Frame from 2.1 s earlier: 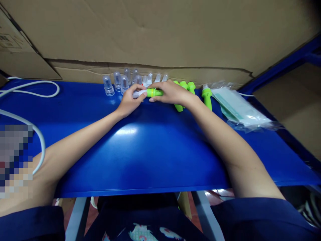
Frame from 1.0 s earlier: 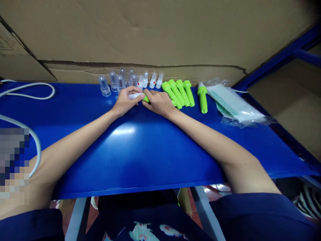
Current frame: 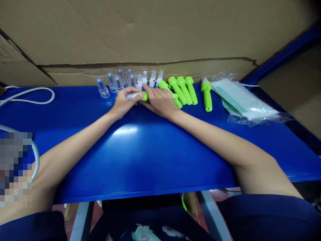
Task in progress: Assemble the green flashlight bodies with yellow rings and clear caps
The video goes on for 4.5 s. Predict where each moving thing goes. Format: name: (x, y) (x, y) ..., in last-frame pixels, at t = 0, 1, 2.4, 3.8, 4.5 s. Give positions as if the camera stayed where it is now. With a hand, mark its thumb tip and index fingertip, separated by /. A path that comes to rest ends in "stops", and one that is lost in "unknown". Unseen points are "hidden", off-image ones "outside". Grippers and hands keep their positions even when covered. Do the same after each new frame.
green flashlight body: (157, 97) (150, 99) (149, 102) (179, 86) (210, 93)
white bulb insert with clear tip: (134, 96) (132, 98) (132, 99) (177, 58) (191, 77)
left hand: (147, 95)/(142, 94) (149, 104)/(142, 97) (144, 105)/(138, 90) (135, 86)/(137, 85) (137, 89)/(139, 89)
right hand: (141, 100)/(143, 84) (148, 103)/(146, 94) (143, 107)/(132, 102) (175, 72)/(179, 64) (197, 82)/(198, 78)

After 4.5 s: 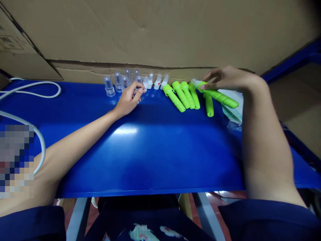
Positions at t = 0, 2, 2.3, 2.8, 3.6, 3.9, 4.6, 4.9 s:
green flashlight body: (219, 96) (205, 102) stops
green flashlight body: (195, 96) hidden (195, 96) (189, 86) (157, 91) (154, 92) stops
white bulb insert with clear tip: (195, 82) hidden hidden hidden (205, 88) stops
left hand: (143, 90)/(144, 90) (145, 96)/(147, 99) (145, 97)/(147, 99) (145, 98)/(148, 100) (152, 96)/(147, 104) (154, 103)/(148, 103) (152, 103)/(148, 100) (151, 104)/(149, 101)

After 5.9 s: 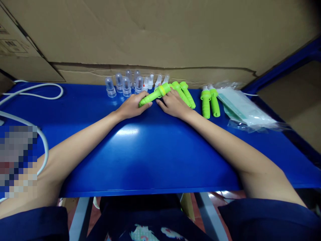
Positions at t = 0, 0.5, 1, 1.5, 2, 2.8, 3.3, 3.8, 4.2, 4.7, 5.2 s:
green flashlight body: (155, 94) (156, 94) (156, 95) (156, 95) (154, 89) stops
white bulb insert with clear tip: (159, 80) (159, 80) (159, 80) (157, 82) (161, 69) (169, 63) stops
left hand: (151, 104)/(149, 101) (152, 104)/(149, 102) (152, 104)/(150, 102) (152, 104)/(150, 102) (152, 98)/(149, 103) stops
right hand: (157, 102)/(155, 93) (161, 90)/(162, 71) (159, 77)/(161, 76) (153, 73)/(161, 78) (166, 62)/(169, 64) (176, 44)/(178, 47) (174, 44)/(174, 50) (167, 48)/(169, 58) (162, 59)/(168, 64) (162, 58)/(165, 66) (161, 58)/(166, 65)

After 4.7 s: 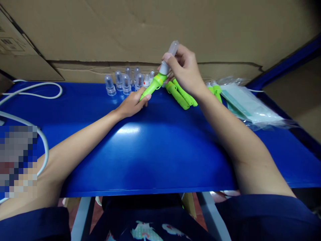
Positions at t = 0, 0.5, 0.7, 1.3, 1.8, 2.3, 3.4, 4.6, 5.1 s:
green flashlight body: (153, 86) (153, 85) (154, 84) (153, 85) (152, 86) (150, 88) (150, 88) (144, 83) (144, 86)
white bulb insert with clear tip: (169, 59) (169, 57) (168, 59) (168, 59) (164, 62) (164, 62) (163, 62) (152, 54) (145, 53)
left hand: (152, 95)/(150, 98) (152, 95)/(150, 98) (152, 95)/(150, 98) (153, 95)/(150, 98) (153, 96)/(148, 101) (153, 96)/(150, 100) (153, 97)/(148, 101) (149, 86)/(147, 94) (152, 90)/(143, 97)
right hand: (163, 53)/(166, 62) (162, 53)/(167, 61) (160, 56)/(164, 64) (167, 52)/(162, 62) (156, 61)/(158, 71) (154, 65)/(156, 74) (149, 72)/(149, 78) (142, 108)/(139, 66) (141, 113)/(134, 71)

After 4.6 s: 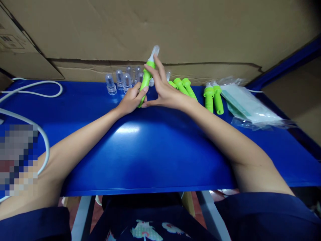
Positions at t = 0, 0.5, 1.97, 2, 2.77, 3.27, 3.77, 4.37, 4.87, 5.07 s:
green flashlight body: (145, 82) (146, 85) (201, 98) stops
green flashlight body: (173, 86) (173, 86) (173, 86) (173, 86) (173, 86) (175, 96) (168, 101) (162, 112) (163, 103) (163, 103)
white bulb insert with clear tip: (154, 54) (147, 53) (207, 75) (207, 76) (202, 80) (198, 82) stops
white bulb insert with clear tip: (168, 76) (168, 76) (168, 76) (168, 76) (168, 76) (162, 79) (156, 81) (146, 91) stops
left hand: (150, 86)/(148, 93) (153, 90)/(144, 96) (147, 84)/(150, 94) (147, 84)/(150, 94) (148, 86)/(150, 95) (148, 90)/(152, 96) (150, 89)/(151, 98) (152, 91)/(150, 93) (153, 98)/(145, 99) (153, 91)/(145, 92)
right hand: (142, 107)/(140, 65) (141, 112)/(135, 70) (194, 118)/(196, 85) (195, 119)/(196, 86) (190, 105)/(189, 88) (160, 83)/(168, 78) (154, 85)/(153, 82) (141, 103)/(142, 100) (144, 103)/(149, 93) (143, 104)/(147, 93)

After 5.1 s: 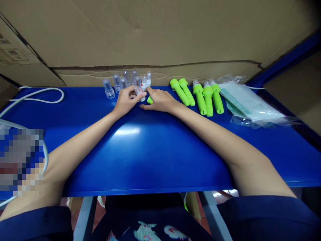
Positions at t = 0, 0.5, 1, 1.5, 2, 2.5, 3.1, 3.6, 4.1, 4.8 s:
green flashlight body: (160, 104) (157, 105) (156, 103) (157, 105) (161, 101) (161, 101) (161, 102) (160, 94) (160, 97) (160, 99)
left hand: (148, 93)/(142, 94) (145, 92)/(139, 93) (145, 91)/(140, 94) (142, 93)/(143, 95) (148, 97)/(145, 96) (147, 99)/(142, 96) (149, 104)/(144, 96) (147, 95)/(139, 92) (148, 97)/(140, 93) (148, 101)/(141, 96)
right hand: (141, 106)/(145, 95) (142, 105)/(139, 85) (141, 102)/(140, 84) (141, 101)/(139, 89) (139, 102)/(140, 86) (138, 102)/(137, 87) (137, 102)/(135, 87) (140, 98)/(136, 88) (140, 99)/(137, 89) (142, 101)/(138, 92)

